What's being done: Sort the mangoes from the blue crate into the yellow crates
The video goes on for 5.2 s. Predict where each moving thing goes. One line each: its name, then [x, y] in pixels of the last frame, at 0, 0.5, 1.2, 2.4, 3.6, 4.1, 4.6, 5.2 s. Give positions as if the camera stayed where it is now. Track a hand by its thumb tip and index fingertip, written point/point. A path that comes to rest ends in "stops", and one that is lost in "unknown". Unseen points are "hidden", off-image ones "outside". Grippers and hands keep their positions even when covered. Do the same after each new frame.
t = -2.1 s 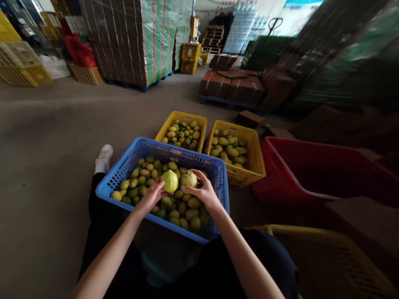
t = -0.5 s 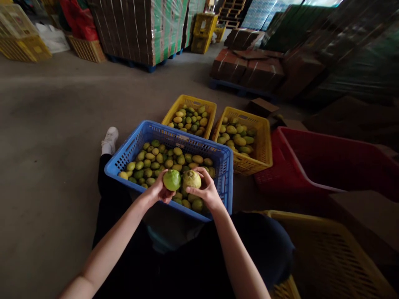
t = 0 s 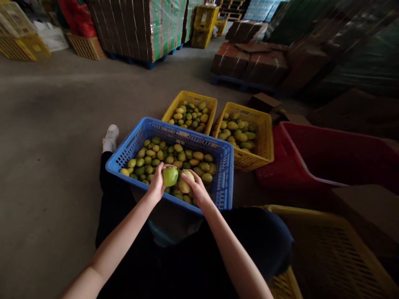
round light green mango: [170, 176] [173, 173] [175, 172] hidden [171, 178] [173, 173] [169, 179] [166, 190]
pale yellow-green mango: [186, 181] [189, 179] [194, 171] [187, 181] [190, 180] [193, 173] [189, 176] [193, 185]
left hand: [163, 161]/[174, 166] [168, 162]/[179, 176] [176, 182]/[170, 163] unknown
right hand: [183, 173]/[182, 172] [192, 167]/[184, 176] [188, 179]/[198, 162] [191, 169]/[185, 173] [194, 167]/[187, 175] [186, 182]/[194, 164] [191, 181]/[190, 164] [200, 172]/[189, 170]

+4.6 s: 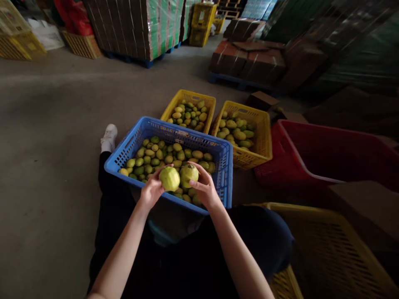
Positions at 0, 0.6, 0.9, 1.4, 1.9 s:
round light green mango: [169, 179] [166, 189] [167, 193] [165, 183] [162, 185]
pale yellow-green mango: [189, 175] [193, 184] [192, 190] [189, 181] [192, 182]
left hand: [161, 179]/[167, 167] [165, 174]/[170, 174] [165, 176]/[175, 181] [160, 173]/[166, 168] [158, 173]/[161, 169]
right hand: [190, 181]/[190, 163] [199, 171]/[188, 169] [197, 173]/[188, 176] [196, 169]/[186, 165] [198, 170]/[189, 167]

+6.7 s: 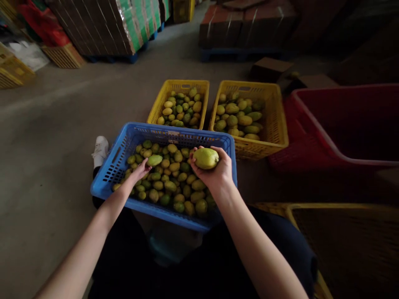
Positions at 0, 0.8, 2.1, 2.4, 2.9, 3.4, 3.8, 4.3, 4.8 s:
elongated green mango: hidden [157, 179] [154, 189] [157, 190] [159, 191] [164, 185] [156, 184] stops
small yellowish mango: [206, 158] [192, 179] [167, 192] [168, 190] [173, 186] [175, 187] [175, 185] [185, 184] [188, 182]
right hand: [210, 147]/[205, 145] [196, 165]/[195, 168] [160, 199]/[165, 184] [163, 197]/[166, 183] [169, 193]/[174, 180] [173, 179]/[178, 182] [178, 176]/[173, 178] [190, 174]/[181, 176] [192, 171]/[186, 173]

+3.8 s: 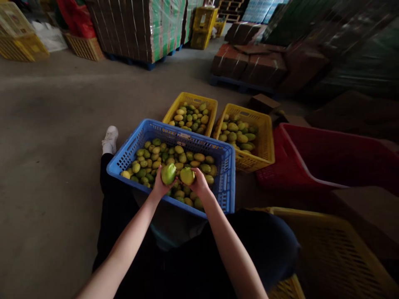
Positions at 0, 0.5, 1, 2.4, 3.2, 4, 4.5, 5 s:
elongated green mango: [168, 174] [166, 173] [167, 174] [165, 163] [168, 162] [178, 172] [181, 173] [174, 183]
small yellowish mango: [187, 176] [196, 177] [199, 175] [203, 173] [199, 178] [194, 169] [191, 166] [184, 168]
left hand: [162, 166]/[172, 166] [162, 167]/[170, 164] [166, 171]/[169, 164] [164, 158]/[168, 152] [163, 155]/[169, 155] [170, 163]/[179, 158] [176, 163]/[185, 162] [173, 168]/[177, 164]
right hand: [190, 169]/[187, 169] [201, 169]/[193, 169] [204, 167]/[199, 167] [208, 164]/[205, 168] [203, 168]/[201, 170] [194, 167]/[196, 161] [172, 181]/[182, 166] [169, 188]/[172, 171]

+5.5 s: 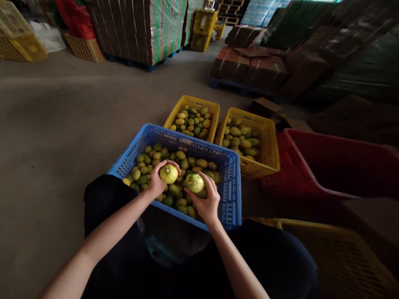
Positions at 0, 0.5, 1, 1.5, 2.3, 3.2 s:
elongated green mango: [195, 184] [191, 188] [190, 185] [189, 191] [193, 179] [200, 185]
small yellowish mango: [168, 174] [174, 182] [174, 178] [177, 178] [174, 177] [170, 176]
left hand: [166, 162]/[173, 166] [172, 171]/[176, 174] [171, 164]/[180, 168] [173, 170]/[181, 175] [167, 164]/[177, 168] [166, 167]/[173, 167]
right hand: [187, 188]/[196, 172] [182, 190]/[190, 176] [181, 190]/[192, 174] [191, 181]/[184, 186] [193, 183]/[198, 176] [207, 175]/[200, 176]

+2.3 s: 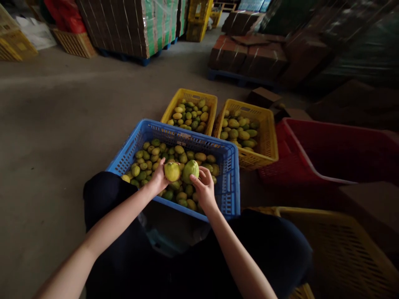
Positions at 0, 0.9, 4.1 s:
elongated green mango: [191, 172] [199, 178] [201, 203]
small yellowish mango: [172, 171] [169, 171] [150, 193]
left hand: [165, 158]/[175, 162] [164, 162]/[171, 161] [147, 184]/[155, 182]
right hand: [191, 176]/[196, 169] [205, 168]/[199, 169] [205, 192]/[201, 194]

